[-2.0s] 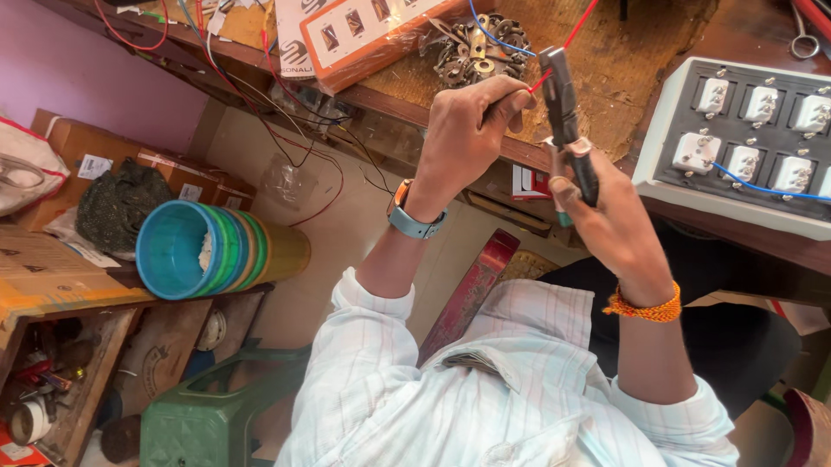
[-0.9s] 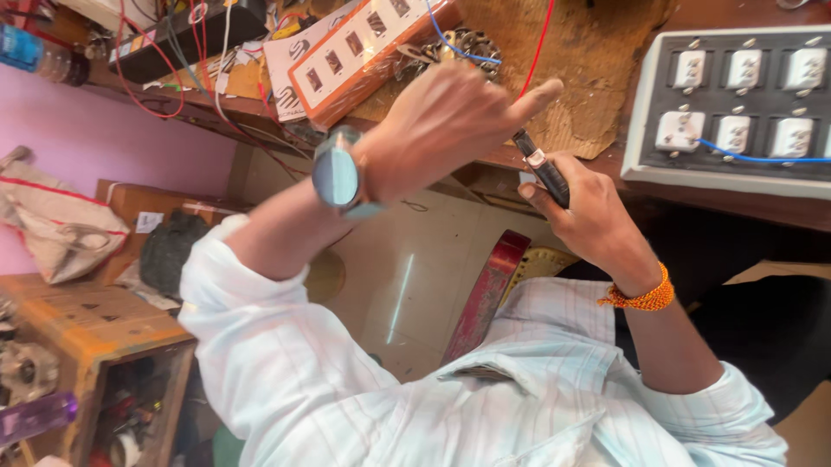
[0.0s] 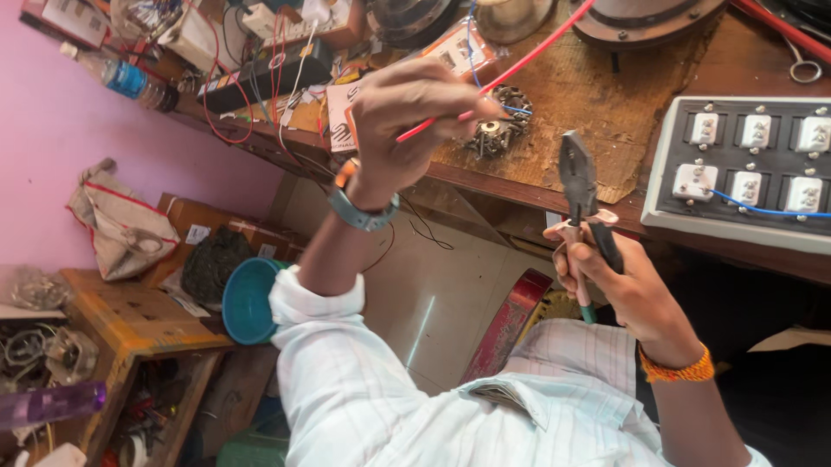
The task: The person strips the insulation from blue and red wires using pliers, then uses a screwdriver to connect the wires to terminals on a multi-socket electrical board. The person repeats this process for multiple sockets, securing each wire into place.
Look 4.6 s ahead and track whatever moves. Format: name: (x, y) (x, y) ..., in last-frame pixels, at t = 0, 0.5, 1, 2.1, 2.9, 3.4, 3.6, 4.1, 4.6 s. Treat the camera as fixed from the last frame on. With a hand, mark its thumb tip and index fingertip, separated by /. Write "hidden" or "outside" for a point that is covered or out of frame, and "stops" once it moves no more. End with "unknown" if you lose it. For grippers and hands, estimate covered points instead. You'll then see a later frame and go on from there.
pliers with pink handles: (583, 221) (616, 195) (570, 175) (567, 171) (642, 195) (601, 147) (611, 149) (642, 166) (608, 127)
red wire: (500, 78) (490, 88) (521, 102) (556, 69) (480, 76) (484, 104) (523, 123) (472, 121) (533, 144)
short red wire piece: hidden (445, 83) (493, 131) (536, 117) (529, 92) (525, 75) (576, 90) (532, 96) (575, 113)
short red wire piece: hidden hidden (464, 110) (521, 127) hidden hidden hidden hidden hidden
left hand: (470, 126)/(490, 99) (404, 99)/(424, 85) (440, 125)/(469, 113) (540, 60)/(551, 97) (464, 80)/(493, 95) (477, 120)/(509, 132) (518, 135)/(528, 158) (468, 124)/(485, 150) (528, 140)/(535, 166)
right hand: (577, 245)/(552, 241) (565, 240)/(559, 223) (548, 229)/(538, 200) (550, 203)/(542, 205) (599, 223)/(585, 221) (583, 203)/(582, 144) (603, 206)/(605, 131) (605, 215)/(614, 156) (619, 99)/(633, 94)

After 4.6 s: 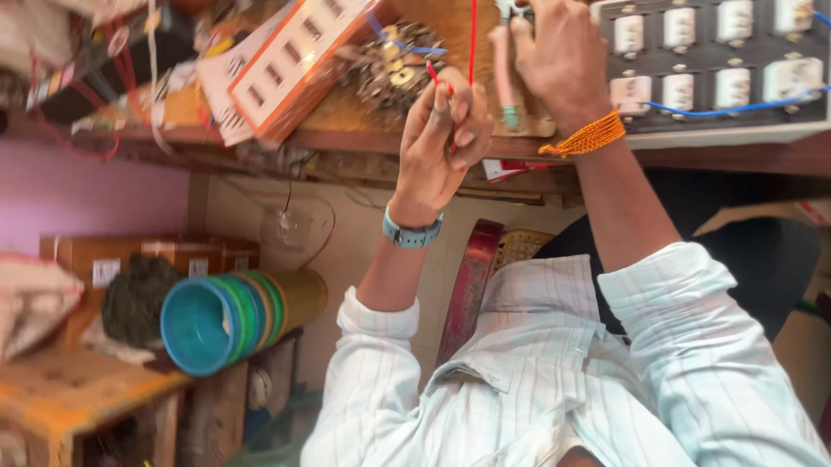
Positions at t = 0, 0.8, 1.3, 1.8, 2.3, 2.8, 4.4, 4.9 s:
pliers with pink handles: (506, 52) (528, 50) stops
red wire: (445, 93) (479, 61) (589, 132) outside hidden hidden hidden (708, 237)
short red wire piece: (473, 45) (501, 79) stops
left hand: (439, 90)/(455, 117) (476, 44)/(501, 29) (576, 144)/(580, 181) (615, 229)/(618, 264) (711, 233)/(707, 252) (742, 207)/(741, 222) (377, 141)/(382, 136) (401, 157)/(404, 150)
right hand: (513, 19)/(525, 10) (661, 106)/(640, 108) (612, 136)/(581, 133) outside outside outside (715, 391)/(706, 378) (689, 237)/(687, 210)

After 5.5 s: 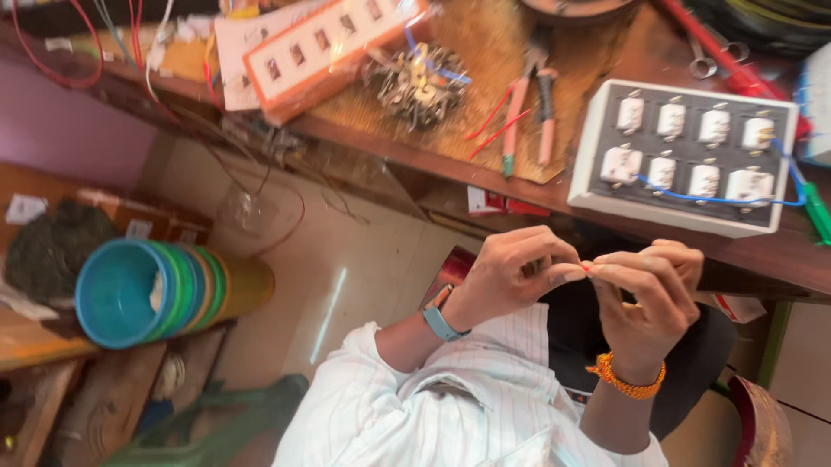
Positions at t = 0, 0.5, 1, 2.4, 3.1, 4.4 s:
red wire: (588, 267) (606, 275) (602, 285) (599, 270) (639, 282) (624, 321)
left hand: (583, 274)/(575, 258) (592, 277)/(582, 268) (583, 284)/(593, 272) (588, 269)/(594, 264) (622, 281)/(635, 272) (603, 292)/(600, 284)
right hand: (578, 257)/(600, 264) (585, 277)/(604, 262) (595, 282)/(606, 273) (600, 278)/(607, 262) (643, 287)/(637, 286) outside

